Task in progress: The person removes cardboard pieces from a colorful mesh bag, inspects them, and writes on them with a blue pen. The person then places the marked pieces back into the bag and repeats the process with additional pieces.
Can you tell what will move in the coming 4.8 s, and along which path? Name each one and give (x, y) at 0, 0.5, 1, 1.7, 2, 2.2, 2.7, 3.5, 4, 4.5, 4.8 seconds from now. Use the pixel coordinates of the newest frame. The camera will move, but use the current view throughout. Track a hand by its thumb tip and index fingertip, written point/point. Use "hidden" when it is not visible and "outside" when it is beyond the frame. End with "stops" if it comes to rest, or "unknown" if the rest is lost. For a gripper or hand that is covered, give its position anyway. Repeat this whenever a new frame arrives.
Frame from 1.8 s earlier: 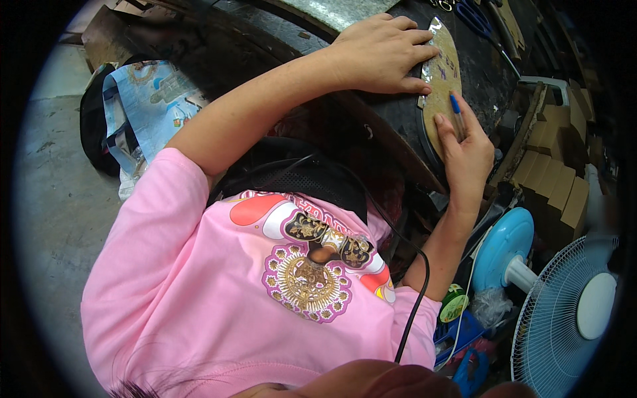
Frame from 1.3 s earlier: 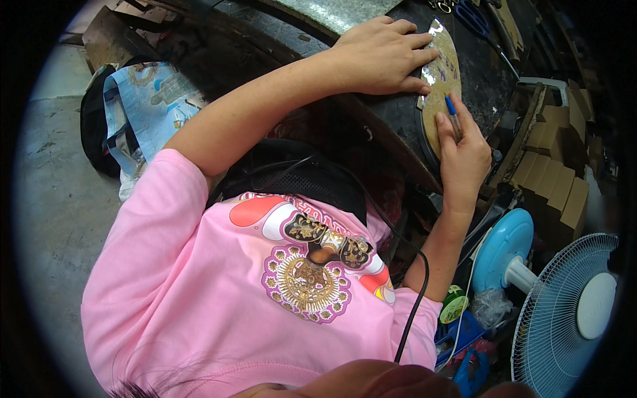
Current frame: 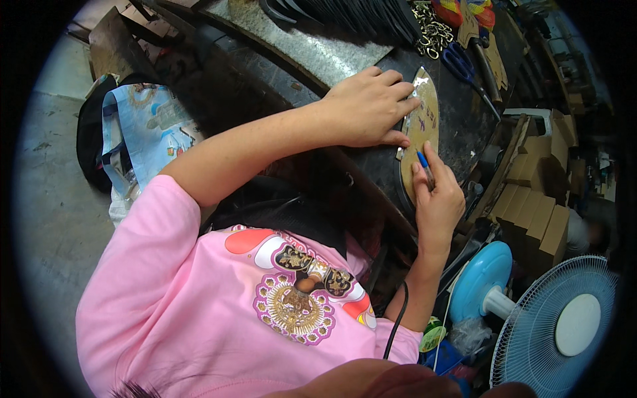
blue ballpoint pen: (429, 174) (478, 172) (455, 151) (440, 137) (510, 154) (471, 146) (445, 153) (450, 134) (466, 115) (456, 100) (442, 92)
curved tan cardboard template: (421, 131) (422, 138) (422, 133) (424, 134) (424, 137) (423, 134) (423, 128) (415, 131) (419, 147) (415, 151) (415, 153)
curved black leather piece: (401, 189) (402, 187) (401, 187) (403, 184) (403, 185) (401, 186) (402, 176) (402, 194) (399, 193) (396, 200) (395, 197)
left hand: (400, 141)/(416, 99) (403, 136)/(418, 98) (400, 136)/(416, 96) (405, 132)/(420, 92) (405, 133)/(420, 92) (402, 138)/(419, 94) (398, 143)/(419, 96) (393, 145)/(414, 102) (400, 132)/(425, 74) (398, 138)/(418, 80) (397, 136)/(417, 76)
right hand: (417, 170)/(428, 144) (490, 158)/(457, 154) (440, 141)/(440, 145) (451, 144)/(447, 120) (496, 142)/(498, 138) (457, 144)/(461, 133) (410, 146)/(425, 142) (414, 126)/(423, 117) (437, 110)/(443, 106) (428, 102)/(433, 96) (421, 93)/(426, 93)

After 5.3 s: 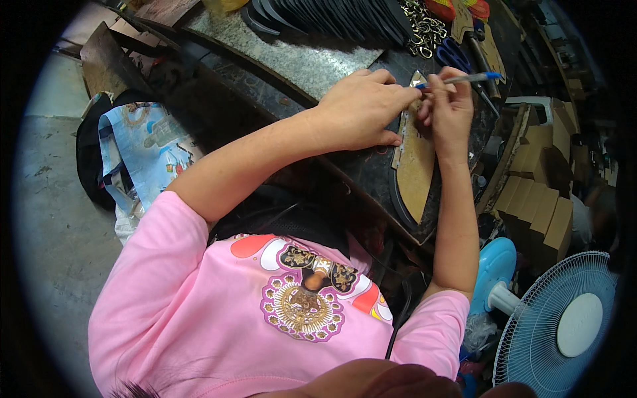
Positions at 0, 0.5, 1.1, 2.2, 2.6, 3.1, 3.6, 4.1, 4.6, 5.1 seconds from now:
blue ballpoint pen: (458, 80) (454, 82) (435, 70) (470, 80) (460, 71) (468, 84) (441, 126) (520, 101) (472, 110) (468, 93)
curved tan cardboard template: (417, 147) (415, 150) (412, 152) (417, 142) (418, 139) (418, 137) (420, 136) (489, 92) (476, 91) (447, 71)
curved black leather piece: (396, 197) (394, 201) (392, 202) (395, 192) (396, 189) (395, 185) (397, 187) (465, 102) (454, 103) (475, 99)
left hand: (393, 138)/(415, 96) (389, 143)/(407, 110) (389, 143)/(404, 111) (395, 129)/(422, 99) (398, 128)/(423, 98) (395, 123)/(422, 93) (398, 125)/(424, 91) (392, 120)/(436, 64) (398, 130)/(418, 87) (413, 49)/(426, 40)
right hand: (430, 76)/(435, 74) (429, 81)/(434, 78) (421, 74)/(427, 71) (446, 71)/(450, 69) (438, 66)/(442, 64) (447, 86)/(450, 82) (447, 142)/(452, 135) (502, 98)/(501, 98) (464, 109)/(486, 112) (454, 101)/(459, 97)

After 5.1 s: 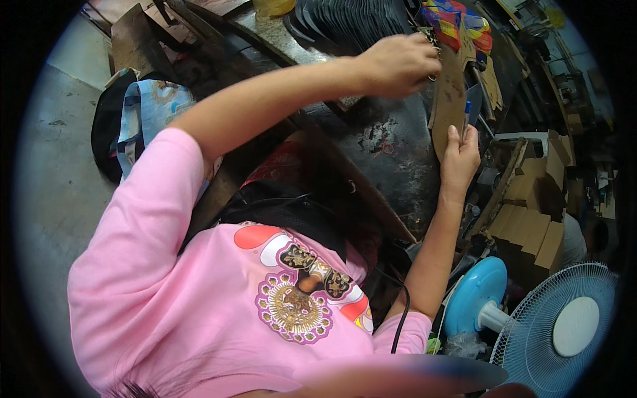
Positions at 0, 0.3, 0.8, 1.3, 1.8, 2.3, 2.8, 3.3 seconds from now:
blue ballpoint pen: (466, 121) (475, 127) (487, 136) (474, 167) (436, 168) (424, 175) (428, 175) (429, 174)
curved tan cardboard template: (449, 101) (469, 110) (473, 118) (438, 146) (426, 149) (423, 145) (421, 141) (423, 145)
curved black leather piece: hidden hidden (419, 148) (405, 162) (403, 173) (402, 182) stops
left hand: (421, 78)/(433, 71) (415, 49)/(410, 48) (388, 198)/(397, 192) (395, 157)/(415, 120) (407, 147)/(420, 113) (409, 155)/(415, 112) (406, 155)/(415, 112) (406, 151)/(420, 113)
right hand: (453, 128)/(457, 126) (468, 132)/(477, 132) (473, 140)/(485, 131) (450, 173)/(455, 149) (430, 180)/(436, 158) (425, 186)/(427, 156) (430, 178)/(437, 156) (432, 179)/(437, 157)

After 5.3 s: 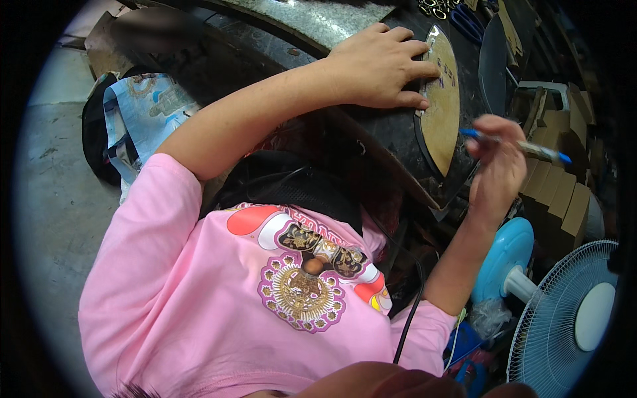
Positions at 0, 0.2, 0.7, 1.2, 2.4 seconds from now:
blue ballpoint pen: (516, 144) (480, 114) (484, 99) (488, 86) (490, 57)
left hand: (423, 100)/(435, 65) (416, 102)/(434, 67) (416, 106)/(435, 66) (416, 103)/(435, 32) (423, 110)/(430, 43)
right hand: (501, 120)/(484, 113) (452, 103)/(455, 105) (457, 88)/(456, 91) (457, 71)/(458, 73) (451, 46)/(452, 45)

